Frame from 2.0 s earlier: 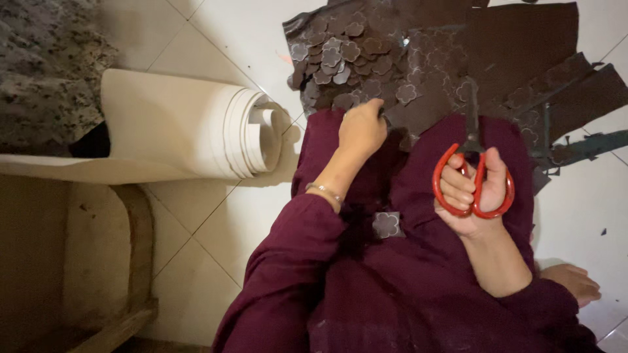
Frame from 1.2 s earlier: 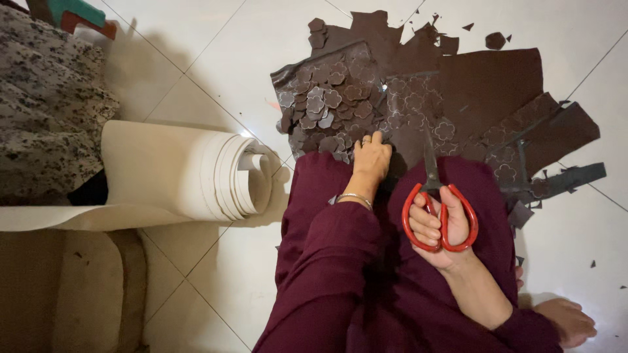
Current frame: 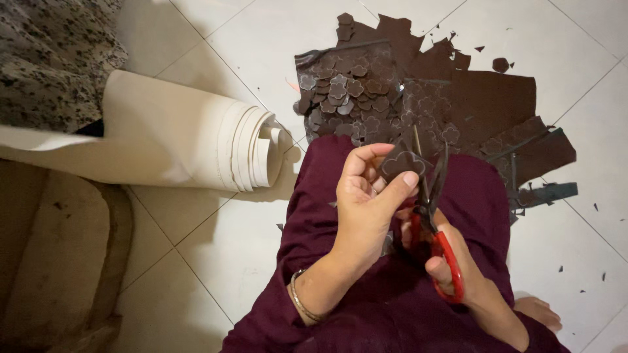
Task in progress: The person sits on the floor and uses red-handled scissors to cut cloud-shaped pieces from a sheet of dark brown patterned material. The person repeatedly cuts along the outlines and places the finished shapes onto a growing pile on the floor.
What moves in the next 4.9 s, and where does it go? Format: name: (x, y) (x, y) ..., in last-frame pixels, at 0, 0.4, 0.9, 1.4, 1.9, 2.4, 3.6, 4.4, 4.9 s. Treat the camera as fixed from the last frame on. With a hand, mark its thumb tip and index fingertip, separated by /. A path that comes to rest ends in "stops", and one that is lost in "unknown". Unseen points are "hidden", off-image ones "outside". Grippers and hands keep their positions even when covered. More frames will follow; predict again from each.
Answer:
red-handled scissors: (428, 209) (428, 209) (429, 213) (431, 217) (437, 209) (425, 216) (430, 221) (433, 226) (434, 226)
brown piece with cloud outline: (404, 164) (404, 170) (401, 175) (400, 173) (390, 173) (398, 182) (395, 187) stops
left hand: (409, 176)/(392, 148) (414, 182)/(396, 152) (409, 187)/(392, 158) (407, 188)/(389, 152) (396, 185)/(385, 158) (403, 193)/(402, 176) (403, 200)/(396, 178) stops
right hand: (436, 265)/(401, 214) (445, 266)/(403, 221) (459, 269)/(403, 222) (474, 272)/(410, 230) (470, 262)/(415, 223) (459, 273)/(400, 217) (477, 271)/(418, 242) (497, 284)/(422, 248) (468, 277)/(413, 239)

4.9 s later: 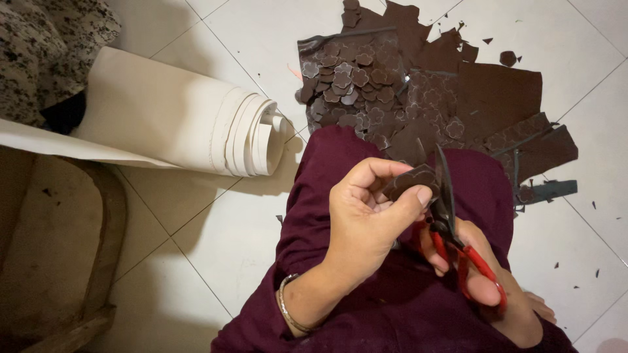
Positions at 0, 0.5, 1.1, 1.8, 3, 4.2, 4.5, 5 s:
red-handled scissors: (444, 224) (449, 227) (456, 223) (455, 223) (452, 228) (461, 231) (460, 233) (457, 236)
brown piece with cloud outline: (412, 183) (411, 182) (416, 186) (422, 191) (417, 194) stops
left hand: (422, 192)/(414, 173) (422, 189)/(415, 172) (427, 198)/(421, 173) (435, 202)/(425, 176) (431, 200)/(422, 182) (431, 208)/(420, 213) stops
right hand: (481, 277)/(421, 235) (455, 249)/(431, 241) (508, 291)/(424, 220) (515, 285)/(438, 222) (515, 288)/(437, 252) (506, 292)/(423, 223) (515, 290)/(439, 242) (507, 284)/(444, 253)

